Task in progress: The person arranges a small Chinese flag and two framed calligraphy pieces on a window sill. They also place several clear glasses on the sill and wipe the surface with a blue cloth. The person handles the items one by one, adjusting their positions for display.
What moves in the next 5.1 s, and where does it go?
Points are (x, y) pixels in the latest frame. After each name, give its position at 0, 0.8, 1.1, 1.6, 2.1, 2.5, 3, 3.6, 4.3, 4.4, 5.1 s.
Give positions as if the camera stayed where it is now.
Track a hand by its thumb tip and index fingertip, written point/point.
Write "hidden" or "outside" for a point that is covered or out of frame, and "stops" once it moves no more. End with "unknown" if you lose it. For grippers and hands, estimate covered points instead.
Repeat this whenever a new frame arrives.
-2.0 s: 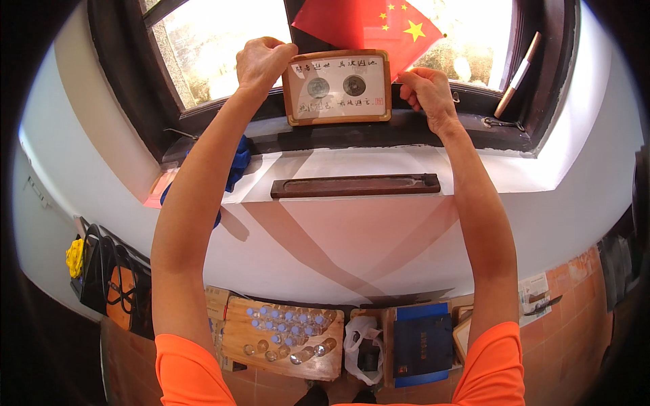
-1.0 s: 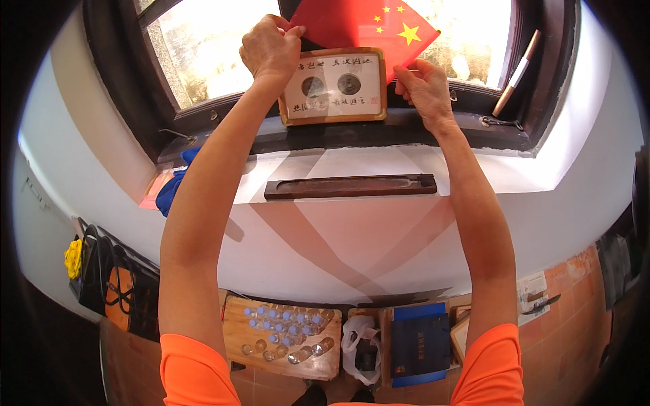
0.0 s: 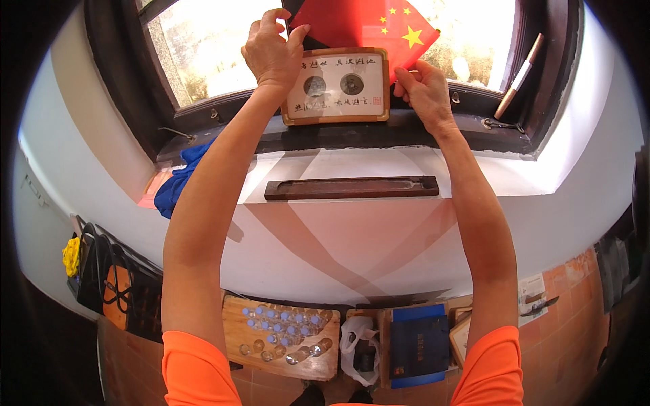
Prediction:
left hand: (305, 27)/(291, 22) (309, 25)/(299, 10) (311, 19)/(298, 0) (314, 21)/(310, 16) (310, 24)/(302, 24) (304, 38)/(289, 32) (301, 50)/(285, 45) (308, 41)/(288, 47) (304, 42)/(287, 42) (303, 44)/(290, 42) (303, 44)/(288, 36)
right hand: (396, 69)/(396, 74) (398, 71)/(394, 74) (400, 71)/(397, 74) (399, 72)/(395, 76) (398, 71)/(397, 76) (407, 68)/(411, 75) (416, 63)/(420, 65) (405, 64)/(408, 66) (405, 63)/(401, 58) (405, 60)/(399, 54) (403, 64)/(399, 64)

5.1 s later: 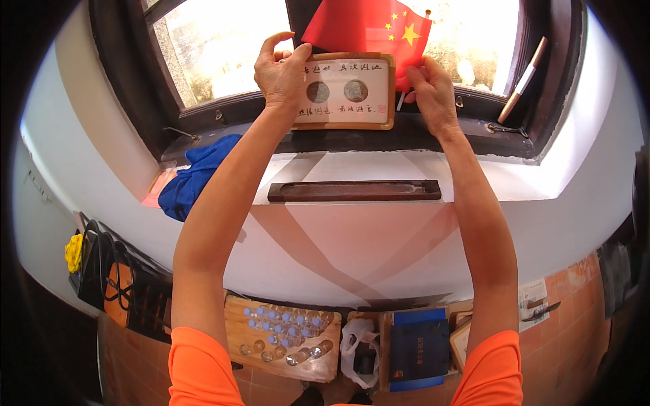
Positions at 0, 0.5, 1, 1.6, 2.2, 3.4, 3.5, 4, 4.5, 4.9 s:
left hand: (308, 46)/(293, 39) (311, 47)/(306, 37) (293, 48)/(292, 51) (294, 51)/(291, 61) (298, 44)/(284, 57) (296, 399)/(296, 400) (299, 396)/(301, 394) (297, 394)/(300, 392) (291, 401)/(295, 401) outside
right hand: (407, 68)/(403, 68) (405, 66)/(400, 64) (407, 68)/(404, 68) (401, 74)/(408, 82) (414, 67)/(415, 83) (444, 281)/(423, 293) (390, 350)/(381, 356) (352, 403)/(346, 405) (337, 401)/(334, 403) (350, 398)/(347, 400)

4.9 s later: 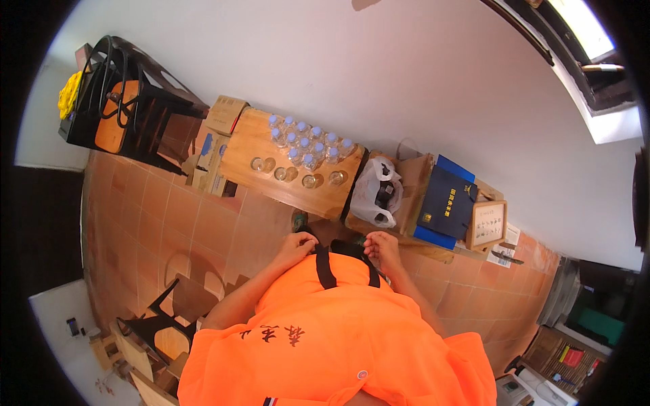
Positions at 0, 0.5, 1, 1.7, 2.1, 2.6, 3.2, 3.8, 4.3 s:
clear drinking glass: (311, 181) (311, 181) (309, 180) (300, 142) outside outside outside outside outside
clear drinking glass: (337, 178) (337, 178) (332, 182) (394, 198) (432, 236) (436, 264) (446, 254) (550, 213) hidden
left hand: (313, 241)/(315, 243) (299, 224)/(296, 217) (316, 197)/(316, 177) (313, 164)/(310, 131) unknown
right hand: (374, 234)/(368, 236) (346, 209)/(352, 201) (332, 192)/(339, 174) (385, 210)/(405, 193) (429, 247)/(449, 232) (437, 276)/(457, 267) (446, 269)/(466, 259) (554, 238)/(575, 219) unknown

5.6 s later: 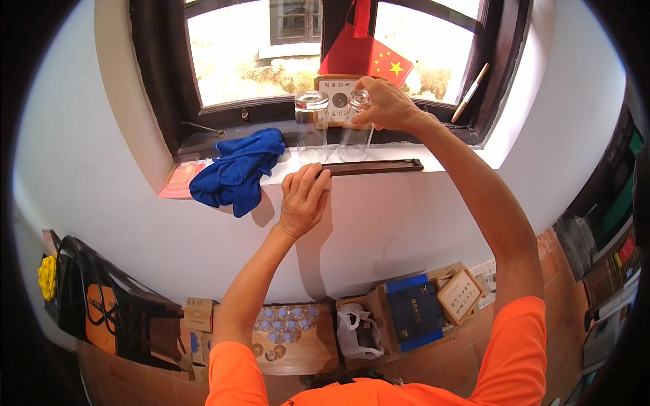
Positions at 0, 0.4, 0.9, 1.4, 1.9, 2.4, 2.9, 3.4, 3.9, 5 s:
right hand: (359, 119)/(362, 91) (351, 117)/(353, 85) (346, 119)/(350, 86) (346, 116)/(351, 84) (475, 144)/(471, 144) (458, 173)/(448, 163) (459, 173)/(450, 162) (464, 175)/(455, 162) (467, 176)/(457, 166) (483, 192)/(480, 191)

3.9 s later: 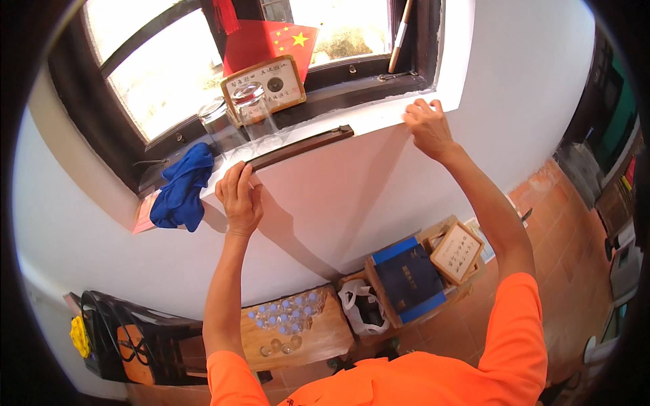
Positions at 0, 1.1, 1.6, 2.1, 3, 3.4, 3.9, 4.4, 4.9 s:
left hand: (256, 185)/(249, 166) (256, 184)/(249, 165) (257, 184)/(251, 164) (257, 184)/(249, 165) (255, 185)/(248, 167) (259, 186)/(251, 164) (258, 230)/(244, 213) (250, 207)/(231, 184) (258, 200)/(236, 175)
right hand: (421, 125)/(406, 119) (448, 139)/(444, 138) (440, 120)/(438, 116) (414, 123)/(406, 118) (426, 158)/(421, 163) (410, 188)/(406, 207) (397, 174)/(396, 162) (362, 137)/(358, 121) (358, 144)/(350, 126)

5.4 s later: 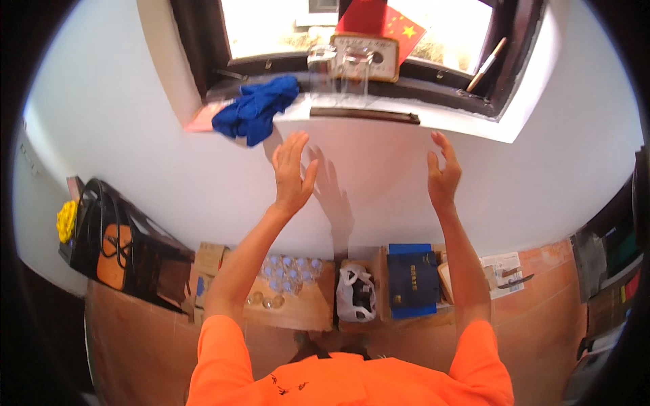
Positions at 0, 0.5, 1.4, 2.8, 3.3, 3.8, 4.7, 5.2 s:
clear drinking glass: (269, 302) (269, 302) (275, 300) (464, 82) (406, 71) (400, 79) (394, 77) (421, 76)
clear drinking glass: (250, 299) (250, 299) (252, 294) (385, 143) (323, 242) (301, 250) (304, 249) (378, 197)
left hand: (314, 163)/(310, 139) (273, 315)/(274, 313) (256, 304)/(253, 289) (381, 176)/(388, 120) (323, 262)/(312, 218) (301, 268)/(293, 229) (304, 264)/(295, 230) (389, 222)/(376, 181)
right hand: (436, 153)/(438, 135) (319, 341)/(311, 332) (280, 311)/(270, 301) (474, 82)/(477, 61) (407, 70)/(405, 46) (399, 79)/(395, 52) (391, 75)/(390, 46) (383, 235)/(386, 169)

